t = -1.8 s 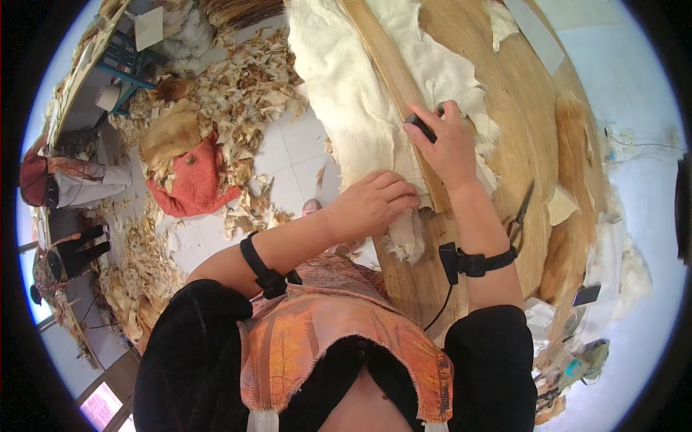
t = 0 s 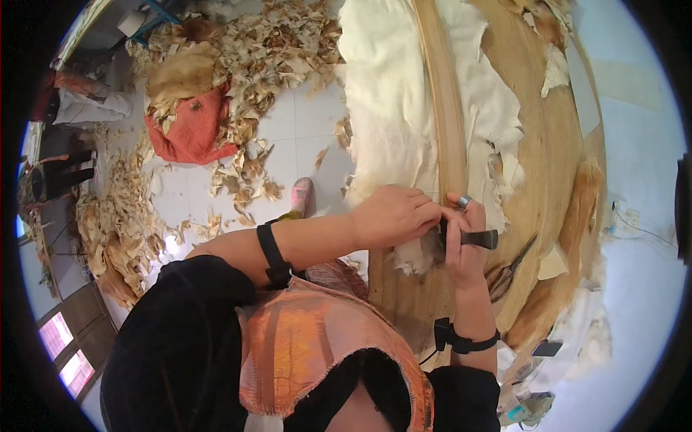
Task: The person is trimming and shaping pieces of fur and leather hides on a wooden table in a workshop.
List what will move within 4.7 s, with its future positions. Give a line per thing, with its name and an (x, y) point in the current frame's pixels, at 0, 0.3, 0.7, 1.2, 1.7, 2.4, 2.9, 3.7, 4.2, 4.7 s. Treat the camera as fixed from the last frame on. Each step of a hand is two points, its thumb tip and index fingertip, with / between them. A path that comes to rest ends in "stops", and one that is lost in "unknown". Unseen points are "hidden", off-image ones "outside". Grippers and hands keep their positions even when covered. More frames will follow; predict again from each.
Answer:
long wooden straightedge: (448, 113) (450, 128) (445, 108) (441, 87) (438, 68) (431, 56) (429, 55) (411, 14) (463, 29) (431, 75)
metal fur-cutting knife: (467, 239) (468, 220) (461, 149) (459, 152) (456, 128) (454, 66) (440, 37) (428, 1) (470, 20) (423, 122)
straight-edged ginger fur piece with white backing: (389, 119) (391, 131) (395, 119) (380, 68) (381, 63) (377, 33) (377, 53) outside outside outside
left hand: (429, 222)/(431, 214) (425, 233)/(429, 228) (416, 218)/(420, 213) (369, 100)/(378, 88) (408, 144)/(416, 131) (410, 78)/(417, 58) (402, 45)/(404, 39) outside outside unknown
right hand: (454, 220)/(442, 207) (451, 198)/(440, 186) (441, 137)/(434, 130) (442, 132)/(434, 126) (434, 97)/(428, 91) (429, 33)/(421, 32) (416, 13)/(411, 13) outside outside (421, 118)/(441, 100)

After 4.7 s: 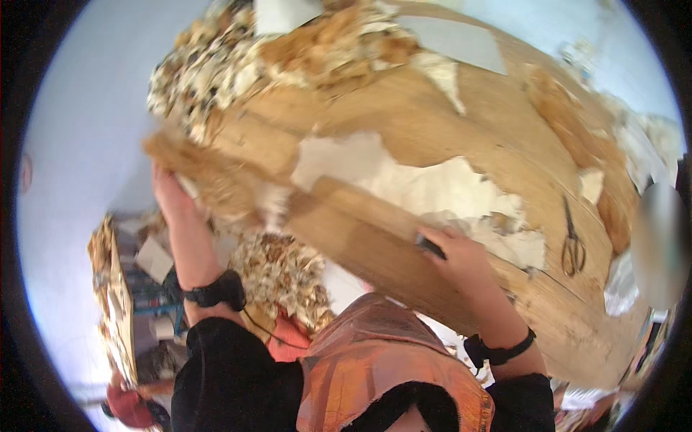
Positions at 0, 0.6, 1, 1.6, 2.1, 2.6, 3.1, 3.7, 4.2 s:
long wooden straightedge: (402, 225) (436, 232) (472, 313) (525, 327) (531, 335) (568, 290) (589, 252) stops
metal fur-cutting knife: (431, 247) (432, 241) (463, 326) (522, 347) (526, 350) (566, 308) (560, 257) (563, 270) (563, 270)
straight-edged ginger fur piece with white backing: (220, 181) (314, 65) hidden hidden hidden hidden hidden hidden hidden
ragged white-backed hide offcut: (427, 192) (427, 192) (446, 210) (451, 209) (475, 106) (551, 85) stops
ginger pelt with cream backing: (319, 45) (319, 45) (319, 45) (319, 45) (319, 45) (319, 45) (319, 45) (297, 44) (314, 48)
left hand: (166, 152)/(174, 136) (289, 69)/(317, 46) (416, 191)/(430, 168) (442, 213)/(477, 182) (501, 96)/(514, 69) (487, 178)/(521, 135) (287, 256)/(299, 218) (270, 102)/(285, 76) (324, 30)/(334, 28)
right hand: (430, 257)/(425, 230) (436, 251)/(426, 231) (469, 333)/(460, 314) (517, 356)/(522, 338) (521, 359)/(521, 343) (552, 310)/(561, 295) (552, 253)/(564, 239) (136, 281)/(124, 271) (378, 118)/(383, 113)

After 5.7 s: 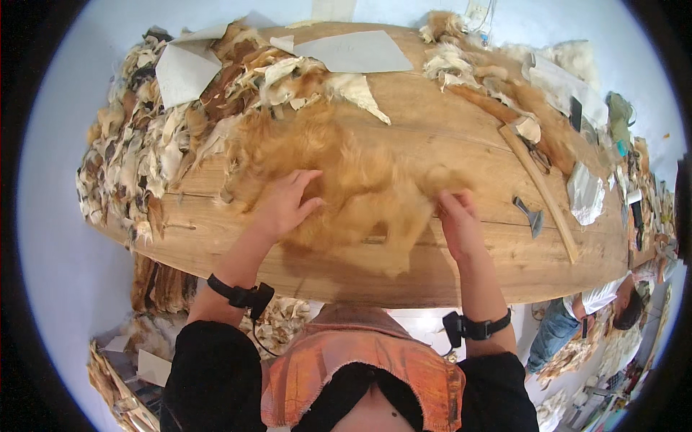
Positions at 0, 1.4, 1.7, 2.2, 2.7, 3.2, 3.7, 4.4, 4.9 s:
metal fur-cutting knife: (530, 216) (530, 216) (530, 216) (530, 216) (528, 231) (435, 229) (372, 253) (369, 258) (373, 263)
ginger pelt with cream backing: (346, 189) (381, 190) (391, 202) (385, 194) (377, 195) (369, 198) (381, 198) stops
small cream fur scrap: hidden hidden hidden hidden hidden hidden (366, 285) (361, 290) (298, 291)
left hand: (315, 198)/(315, 172) (258, 218)/(265, 200) (347, 242)/(352, 212) (353, 275)/(363, 253) (352, 295)/(361, 280) (357, 288)/(340, 269) (360, 284)/(345, 289) (356, 291)/(350, 292) (296, 297)/(294, 296)
right hand: (441, 197)/(441, 192) (529, 199)/(529, 188) (401, 261)/(391, 234) (413, 281)/(402, 265) (519, 200)/(523, 195) (442, 183)/(446, 205) (361, 252)/(357, 259) (359, 265)/(357, 267) (366, 273)/(371, 279)

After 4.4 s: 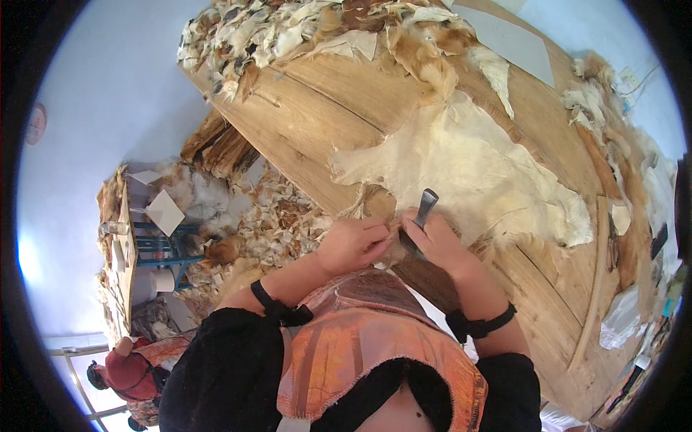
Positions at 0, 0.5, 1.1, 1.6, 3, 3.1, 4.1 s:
metal fur-cutting knife: (419, 219) (420, 226) (361, 142) (362, 144) (466, 195) (490, 208) (562, 336)
ginger pelt with cream backing: (470, 173) (468, 177) (462, 167) (456, 167) (483, 172) (483, 172) (430, 215)
small cream fur scrap: (391, 246) (335, 207) hidden hidden hidden hidden hidden
left hand: (387, 244)/(381, 241) (330, 212)/(329, 209) (348, 171)/(341, 170) (347, 173)/(340, 175) (291, 188)/(293, 171) (303, 186)/(308, 167) (378, 225)/(381, 222)
right hand: (405, 222)/(402, 224) (407, 233)/(406, 243) (360, 146)/(359, 153) (359, 150)/(359, 153) (452, 177)/(439, 197) (474, 182)/(461, 203) (474, 350)/(473, 332)

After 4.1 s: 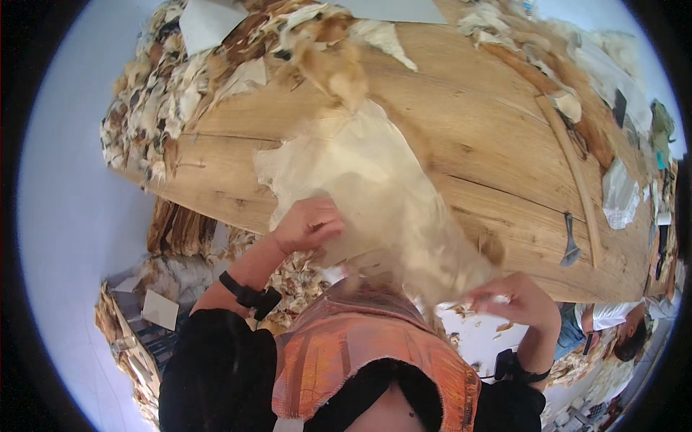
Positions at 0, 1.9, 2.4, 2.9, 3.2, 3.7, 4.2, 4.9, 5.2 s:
ginger pelt with cream backing: (373, 200) (349, 197) (361, 199) (362, 204) (379, 215) (386, 202) (372, 204) (344, 193) (339, 189)
left hand: (337, 232)/(339, 229) (354, 251)/(373, 222) (360, 254)/(384, 222) (359, 223)/(365, 183) (352, 233)/(361, 195) (387, 192)/(402, 160) (381, 191)/(375, 174) (331, 152)/(317, 151) (330, 131)/(318, 134)
right hand: (485, 300)/(475, 285) (384, 240)/(375, 232) (466, 129)/(472, 94) (385, 220)/(393, 180) (438, 180)/(448, 147) (445, 122)/(446, 112) (432, 156)/(455, 151) (372, 174)/(381, 165) (383, 163)/(392, 163)

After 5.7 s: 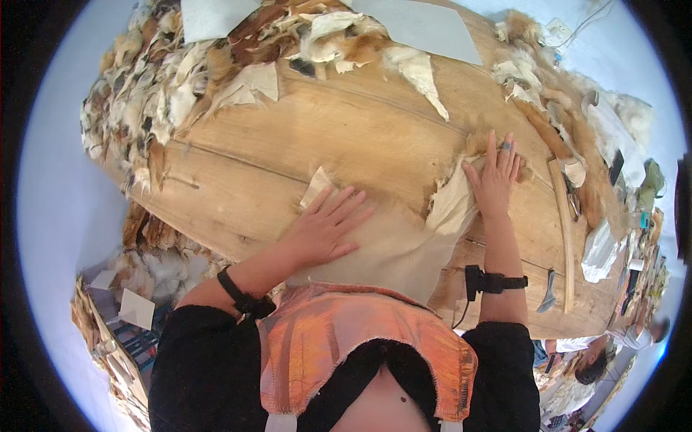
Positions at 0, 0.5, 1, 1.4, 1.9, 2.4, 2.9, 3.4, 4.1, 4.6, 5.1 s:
metal fur-cutting knife: (548, 294) (548, 294) (548, 294) (548, 294) (548, 294) (548, 294) (548, 294) (548, 294) (548, 294) (548, 280) (571, 277)
ginger pelt with cream backing: (389, 243) (389, 244) (388, 249) (384, 245) (382, 235) (391, 237) (406, 217) (401, 221) (383, 237) (387, 241) (389, 245)
left hand: (357, 248)/(371, 210) (355, 247)/(368, 207) (358, 241)/(374, 203) (365, 253)/(376, 218) (305, 285)/(327, 265) (335, 274)/(336, 267) (365, 191)/(366, 184) (361, 204)/(370, 187) (351, 282)/(366, 235) (394, 321)/(402, 301) (415, 318)/(411, 299)
right hand: (469, 163)/(483, 136) (478, 173)/(495, 164) (482, 187)/(487, 187) (426, 244)/(430, 215) (436, 319)/(425, 300) (421, 317)/(415, 306) (456, 253)/(457, 235) (494, 224)/(500, 211) (414, 278)/(416, 249) (548, 271)/(555, 268) (566, 276)/(575, 264)

